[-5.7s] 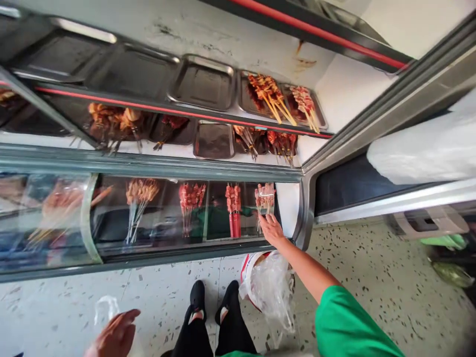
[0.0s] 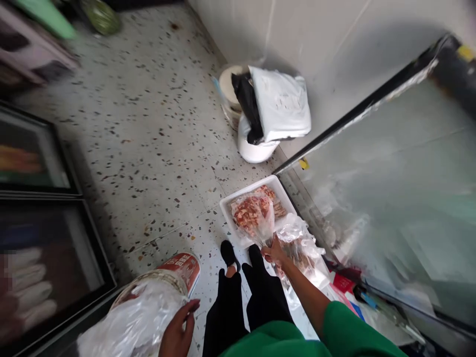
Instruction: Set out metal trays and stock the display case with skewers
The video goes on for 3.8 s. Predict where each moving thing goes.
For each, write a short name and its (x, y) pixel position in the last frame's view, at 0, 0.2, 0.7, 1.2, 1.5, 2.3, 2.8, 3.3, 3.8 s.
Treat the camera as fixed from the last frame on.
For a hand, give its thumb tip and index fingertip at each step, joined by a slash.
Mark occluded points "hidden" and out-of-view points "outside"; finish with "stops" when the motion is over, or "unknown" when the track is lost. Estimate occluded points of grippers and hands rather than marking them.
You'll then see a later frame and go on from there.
large bunch of raw meat skewers: (251, 212) (228, 224) hidden hidden hidden hidden hidden hidden hidden
translucent plastic bag: (255, 216) (235, 226) hidden hidden hidden hidden hidden hidden hidden
left hand: (192, 315)/(197, 303) (186, 341)/(193, 320) unknown
right hand: (263, 252)/(264, 248) (254, 280)/(257, 274) unknown

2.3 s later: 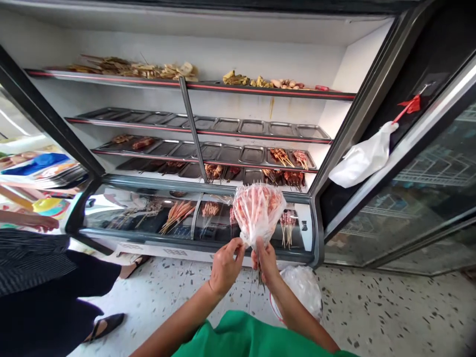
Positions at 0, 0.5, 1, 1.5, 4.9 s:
large bunch of raw meat skewers: (258, 211) (256, 211) (238, 212) (223, 207) (83, 188)
translucent plastic bag: (258, 214) (256, 212) (237, 212) (218, 207) (71, 181)
left hand: (244, 247)/(245, 246) (247, 235)/(247, 238) (239, 238)/(238, 240) (211, 230)/(211, 239) (49, 176)/(60, 177)
right hand: (260, 237)/(255, 248) (257, 229)/(255, 243) (243, 230)/(243, 241) (229, 223)/(229, 235) (69, 194)/(84, 197)

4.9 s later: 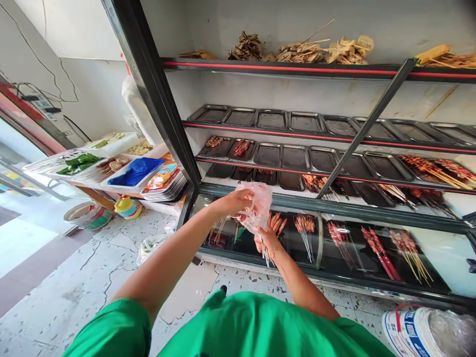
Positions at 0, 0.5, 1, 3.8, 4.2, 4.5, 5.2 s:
large bunch of raw meat skewers: (255, 211) (246, 206) hidden hidden (210, 183) (204, 184) hidden
translucent plastic bag: (256, 205) (243, 200) (242, 200) (215, 196) (214, 183) (208, 188) (209, 190)
left hand: (254, 205)/(257, 204) (239, 214)/(245, 215) (236, 223)/(234, 226) unknown

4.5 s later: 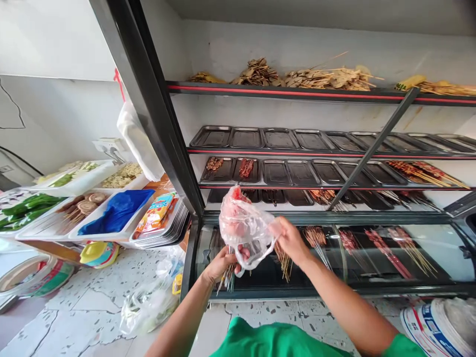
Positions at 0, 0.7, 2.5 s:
large bunch of raw meat skewers: (234, 222) hidden (261, 225)
translucent plastic bag: (248, 230) (238, 227) (272, 209)
right hand: (267, 231)/(269, 225) (282, 205)/(282, 212) (285, 209)/(278, 215)

